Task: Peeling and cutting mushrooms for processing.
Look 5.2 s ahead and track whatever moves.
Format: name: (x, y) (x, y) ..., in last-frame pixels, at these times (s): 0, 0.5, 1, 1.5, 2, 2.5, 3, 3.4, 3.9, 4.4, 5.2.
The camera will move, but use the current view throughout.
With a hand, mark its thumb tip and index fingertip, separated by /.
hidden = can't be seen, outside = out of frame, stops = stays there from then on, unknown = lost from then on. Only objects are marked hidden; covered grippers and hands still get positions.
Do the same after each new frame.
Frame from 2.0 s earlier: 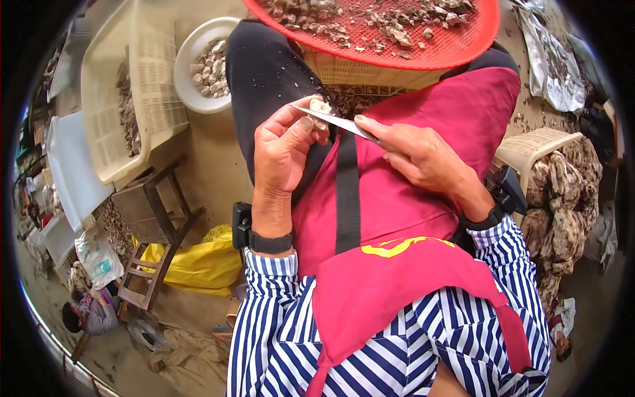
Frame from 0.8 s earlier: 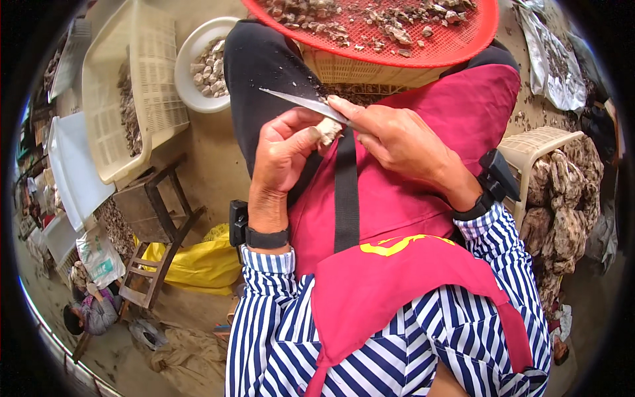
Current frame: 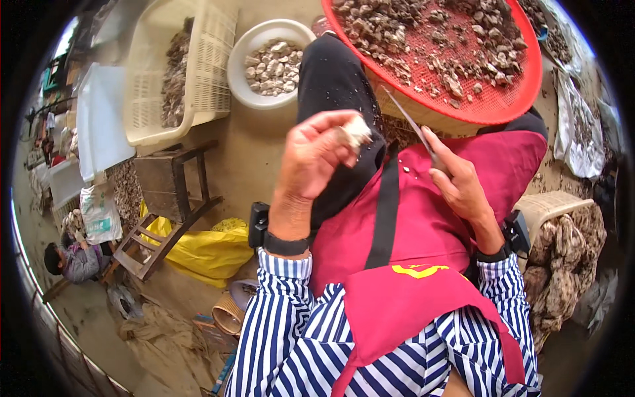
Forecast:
knife: (421, 135) (485, 125) (535, 141) (531, 140) (530, 137) (532, 140) (532, 140) (528, 137) (429, 136) (401, 152) (387, 137)
white and brown mushroom piece: hidden hidden hidden hidden hidden hidden hidden (436, 80) (405, 101) (372, 111) (372, 113)
left hand: (333, 127)/(348, 113) (358, 86)/(358, 76) (439, 94)/(446, 87) (421, 70)/(423, 66) (412, 63)/(411, 63) (414, 100)/(422, 96) (441, 96)/(439, 88) (430, 74)/(437, 70) (397, 102)/(401, 92) (363, 116)/(368, 105) (365, 118)/(364, 105)
right hand: (433, 173)/(426, 131) (483, 164)/(487, 120) (525, 156)/(535, 132) (523, 152)/(532, 126) (522, 149)/(531, 125) (522, 150)/(532, 126) (523, 151)/(534, 126) (519, 151)/(529, 124) (437, 175)/(439, 128) (424, 194)/(416, 147) (408, 177)/(400, 132)

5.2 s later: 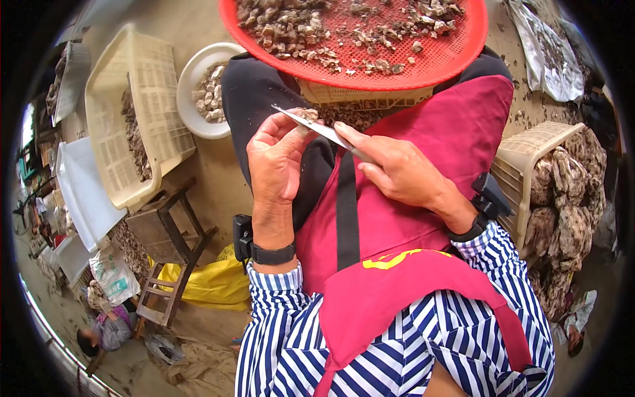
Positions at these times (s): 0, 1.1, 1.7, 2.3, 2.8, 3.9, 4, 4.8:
knife: (331, 135) (355, 116) (325, 133) (339, 118) (332, 136) (334, 141) (337, 136) (363, 124)
white and brown mushroom piece: (308, 116) (311, 129) (307, 119) (307, 125) (311, 123) (303, 125) (302, 123) (308, 122)
left hand: (302, 125)/(299, 111) (314, 131)/(307, 120) (304, 125)/(298, 118) (305, 128)/(301, 120) (305, 131)/(302, 120) (298, 131)/(295, 120) (296, 130)/(293, 120) (303, 127)/(299, 116)
right hand: (367, 168)/(343, 125) (359, 144)/(342, 101) (354, 167)/(334, 117) (367, 151)/(342, 105) (374, 170)/(342, 127) (368, 176)/(335, 139) (372, 177)/(343, 126) (387, 173)/(360, 135)

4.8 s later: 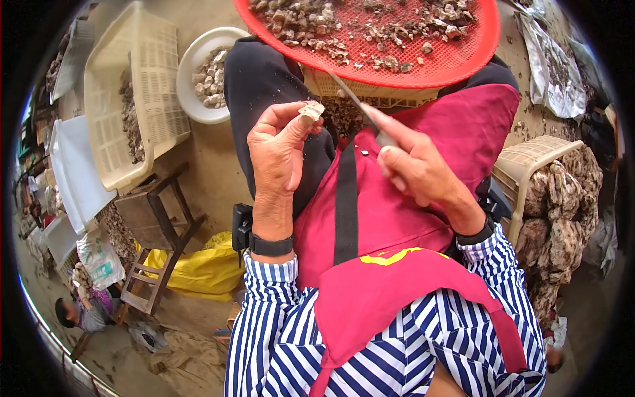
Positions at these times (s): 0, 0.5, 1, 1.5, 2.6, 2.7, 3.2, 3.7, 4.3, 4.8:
knife: (367, 118) (346, 131) (334, 128) (342, 122) (488, 103) (496, 103) (490, 99) (403, 114) (399, 113) (392, 111)
dark brown mushroom piece: (391, 63) (391, 63) (391, 63) (391, 63) (391, 63) (391, 63) (376, 52) (384, 91) (384, 107) (381, 107)
left hand: (307, 116)/(303, 104) (299, 110)/(298, 99) (303, 120)/(304, 108) (294, 118)/(298, 105) (314, 49)/(316, 39) (376, 66)/(379, 55) (379, 51)/(376, 54) (381, 91)/(382, 83) (376, 108)/(380, 98) (372, 103)/(375, 92)
right hand: (388, 169)/(363, 129) (380, 167)/(358, 121) (377, 164)/(348, 126) (380, 161)/(356, 117) (482, 129)/(491, 89) (486, 127)/(494, 91) (484, 123)/(491, 84) (412, 146)/(408, 83) (412, 156)/(397, 100) (415, 165)/(392, 106)

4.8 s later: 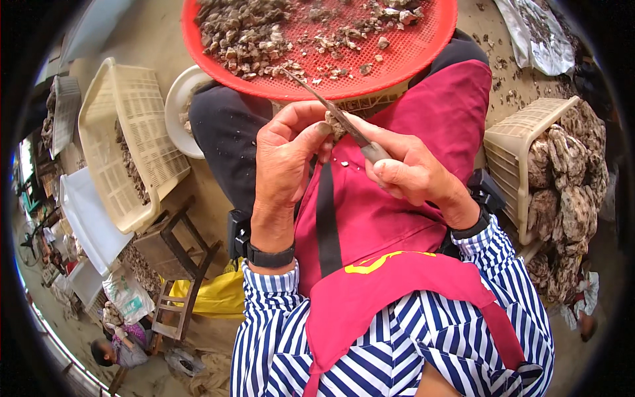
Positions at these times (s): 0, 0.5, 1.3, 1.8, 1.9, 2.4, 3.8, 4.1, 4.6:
knife: (347, 125) (348, 128) (515, 96) (490, 86) (488, 82) (487, 79) (338, 131) (325, 149) (318, 162)
dark brown mushroom piece: (335, 123) (333, 121) (288, 92) (234, 60) (234, 60) hidden hidden hidden hidden
small pale mushroom piece: hidden hidden hidden hidden hidden hidden (295, 110) (283, 130) (273, 149)
left hand: (326, 122)/(328, 109) (337, 130)/(332, 111) (287, 94)/(288, 80) (248, 52)/(246, 51) (251, 59)/(241, 56) (316, 52)/(319, 42) (288, 115)/(283, 94) (282, 139)/(275, 116) (272, 159)/(267, 139)
right hand: (380, 174)/(348, 119) (375, 169)/(346, 117) (506, 109)/(514, 90) (480, 98)/(491, 68) (478, 97)/(488, 66) (478, 97)/(485, 66) (373, 166)/(344, 117) (374, 179)/(335, 138) (366, 186)/(325, 156)

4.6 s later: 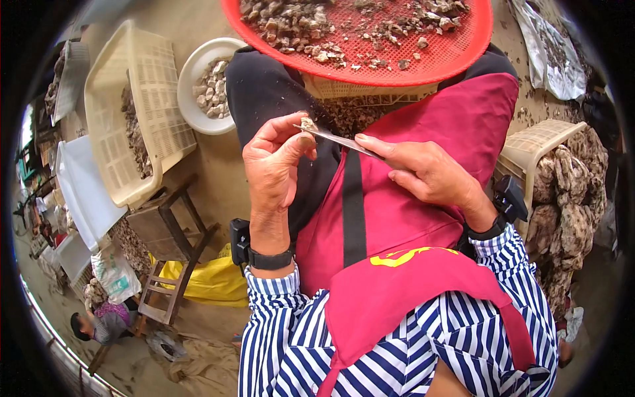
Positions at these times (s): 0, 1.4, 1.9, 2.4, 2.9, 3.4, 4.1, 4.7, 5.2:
knife: (353, 145) (340, 140) (342, 144) (331, 133) (341, 146) (335, 128) (336, 135) (343, 137) (343, 137)
left hand: (307, 135)/(302, 114) (301, 135)/(298, 120) (298, 134)/(298, 116) (300, 137)/(303, 116) (302, 132)/(304, 114) (304, 136)/(305, 120) (302, 135)/(303, 115) (294, 131)/(294, 119) (289, 131)/(292, 117)
right hand: (398, 175)/(363, 139) (374, 170)/(345, 131) (384, 170)/(350, 134) (371, 159)/(341, 121) (384, 172)/(348, 136) (376, 158)/(346, 122) (379, 161)/(348, 126) (385, 163)/(356, 127) (379, 161)/(352, 128)

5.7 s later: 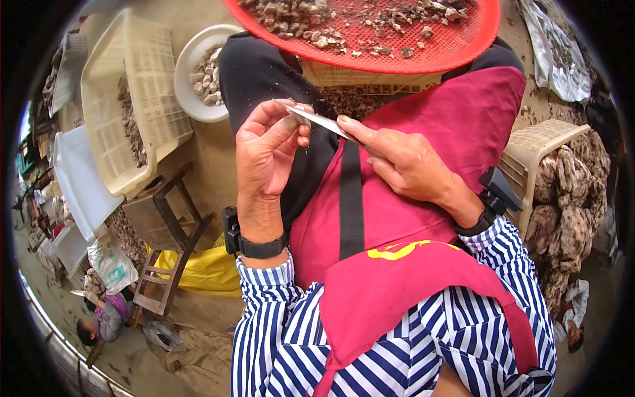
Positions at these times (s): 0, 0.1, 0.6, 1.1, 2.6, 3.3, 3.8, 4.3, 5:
knife: (339, 129) (337, 131) (342, 119) (468, 100) (517, 84) (520, 86) (519, 85) (506, 86) (390, 126)
small pale mushroom piece: (299, 115) (300, 108) (315, 124) hidden hidden hidden hidden hidden hidden
small white mushroom piece: hidden hidden hidden hidden hidden (333, 1) (346, 14) (363, 34) (338, 93)
left hand: (290, 117)/(290, 104) (293, 116)/(292, 101) (304, 128)/(307, 111) (163, 101)/(158, 91) (371, 14)/(377, 9) (356, 61)/(355, 53) (325, 5)/outside (351, 27)/(358, 25) (336, 104)/(335, 85)
right hand: (376, 157)/(346, 118) (379, 160)/(347, 122) (385, 152)/(355, 114) (460, 119)/(461, 69) (506, 108)/(512, 76) (511, 103)/(515, 72) (510, 103)/(514, 72) (499, 100)/(506, 65) (421, 159)/(403, 118)

